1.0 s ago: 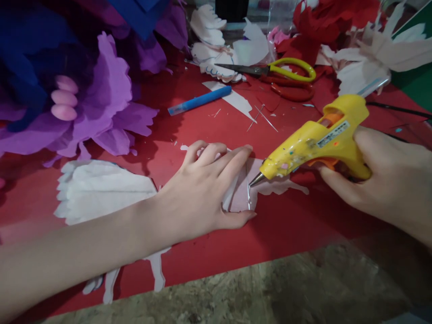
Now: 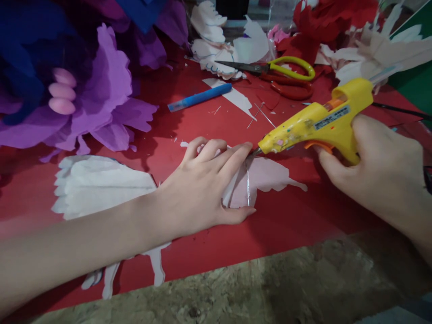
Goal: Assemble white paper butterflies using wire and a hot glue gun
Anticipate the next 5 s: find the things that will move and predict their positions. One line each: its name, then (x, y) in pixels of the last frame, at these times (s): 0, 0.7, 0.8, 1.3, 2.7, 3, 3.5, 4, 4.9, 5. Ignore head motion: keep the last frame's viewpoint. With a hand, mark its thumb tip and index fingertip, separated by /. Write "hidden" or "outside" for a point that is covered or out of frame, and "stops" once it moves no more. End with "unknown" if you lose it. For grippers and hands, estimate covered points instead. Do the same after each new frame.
yellow hot glue gun: (323, 126) (325, 140) (322, 144) (314, 146) (316, 129) (325, 126) (317, 130) (314, 132) (318, 121) (318, 122)
right hand: (317, 143)/(336, 143) (305, 173)/(358, 159) (308, 180)/(355, 164) (296, 179)/(339, 163) (296, 162)/(335, 152) (298, 159)/(340, 151) (299, 161)/(339, 150) (296, 164)/(337, 153) (297, 155)/(333, 142) (298, 157)/(337, 144)

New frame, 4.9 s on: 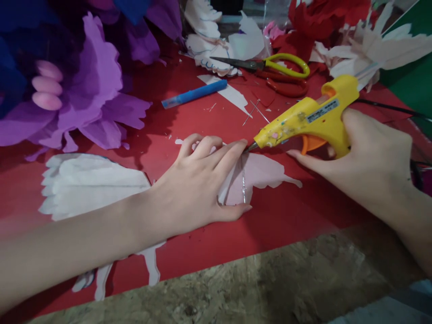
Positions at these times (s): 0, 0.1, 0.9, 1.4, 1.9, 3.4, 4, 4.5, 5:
yellow hot glue gun: (313, 118) (312, 118) (358, 90) (333, 107) (361, 104) stops
white paper butterfly: (244, 177) (244, 177) (246, 174) (250, 174) (250, 174) (244, 176) (253, 183) (256, 184) (247, 185)
left hand: (251, 205)/(244, 145) (250, 205)/(244, 146) (246, 204)/(243, 145) (250, 162)/(235, 114) (198, 151)/(179, 183) (220, 254)/(260, 213) (228, 221)/(244, 209) (227, 220)/(246, 209) (228, 170)/(243, 164)
right hand: (291, 151)/(326, 138) (292, 153)/(331, 141) (318, 125)/(356, 121) (310, 130)/(340, 124) (307, 147)/(294, 151) (286, 178)/(260, 168) (270, 208)/(245, 183) (270, 192)/(248, 166) (257, 163)/(254, 159)

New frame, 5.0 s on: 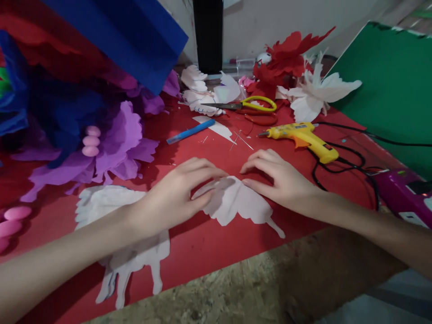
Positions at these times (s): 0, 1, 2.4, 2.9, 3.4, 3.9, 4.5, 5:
white paper butterfly: (235, 199) (220, 192) (216, 200) (209, 211) (238, 176) (224, 180) (209, 170) (219, 160)
left hand: (218, 188)/(230, 182) (220, 180)/(200, 197) (225, 197)/(201, 210) (222, 192)/(218, 205) (222, 184)/(208, 201) (207, 157)/(191, 188) (221, 175)/(218, 175) (215, 176)/(219, 197)
right hand: (242, 181)/(241, 177) (220, 172)/(225, 174) (219, 180)/(222, 182) (214, 183)/(218, 187) (239, 148)/(244, 150) (237, 169)/(238, 168) (218, 181)/(222, 184) (237, 160)/(249, 168)

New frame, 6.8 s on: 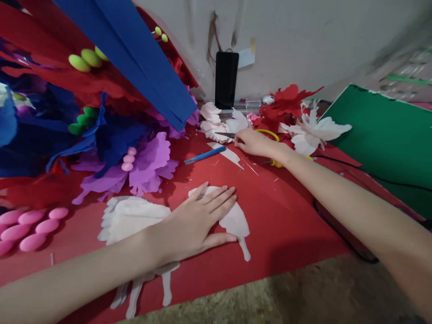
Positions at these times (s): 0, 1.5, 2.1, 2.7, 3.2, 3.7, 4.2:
white paper butterfly: (231, 214) (224, 217) (224, 218) (226, 218) (226, 218) (223, 215) (216, 207)
thin piece of wire: hidden (229, 226) (230, 228) (234, 222) (235, 222) (241, 210) (248, 203)
left hand: (238, 241)/(238, 199) (223, 226)/(237, 210) (228, 243)/(236, 208) (229, 246)/(236, 207) (229, 245)/(237, 207) (229, 228)/(235, 209) (242, 205)/(244, 212)
right hand: (230, 147)/(232, 142) (248, 211)/(239, 216) (245, 212)/(238, 217) (247, 205)/(246, 207) (245, 204)/(243, 208) (248, 201)/(248, 205) (250, 198)/(251, 204)

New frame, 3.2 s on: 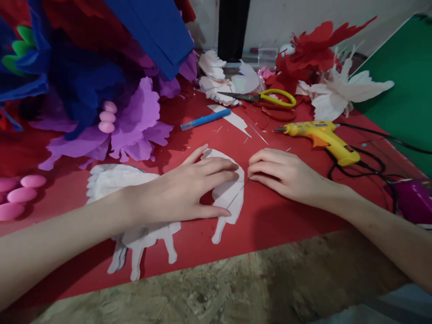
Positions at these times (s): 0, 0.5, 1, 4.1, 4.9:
white paper butterfly: (228, 189) (226, 186) (218, 177) stops
scissors with yellow and red handles: (261, 99) (261, 99) (261, 99) hidden (297, 131)
thin piece of wire: (238, 193) (247, 181) (256, 173) (252, 124) (247, 123)
left hand: (232, 216)/(241, 178) (234, 200)/(240, 180) (248, 174)/(250, 182) (244, 130)/(238, 143) (240, 124)/(230, 139)
right hand: (252, 174)/(248, 179) (257, 170)/(255, 176) (260, 167)/(259, 174) unknown

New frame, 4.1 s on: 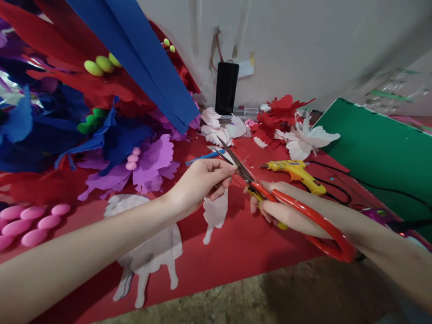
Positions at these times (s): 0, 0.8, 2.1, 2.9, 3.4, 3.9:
white paper butterfly: (216, 207) (216, 207) (216, 207) (219, 206) (220, 206) (222, 214)
scissors with yellow and red handles: hidden (271, 173) (249, 143) stops
thin piece of wire: (239, 169) (236, 167) (240, 191) (239, 204) (237, 200) (240, 209)
left hand: (234, 171)/(229, 182) (231, 167)/(224, 179) (228, 188)/(235, 188) (221, 201)/(223, 203) (234, 215)/(230, 198) (219, 200)/(231, 202)

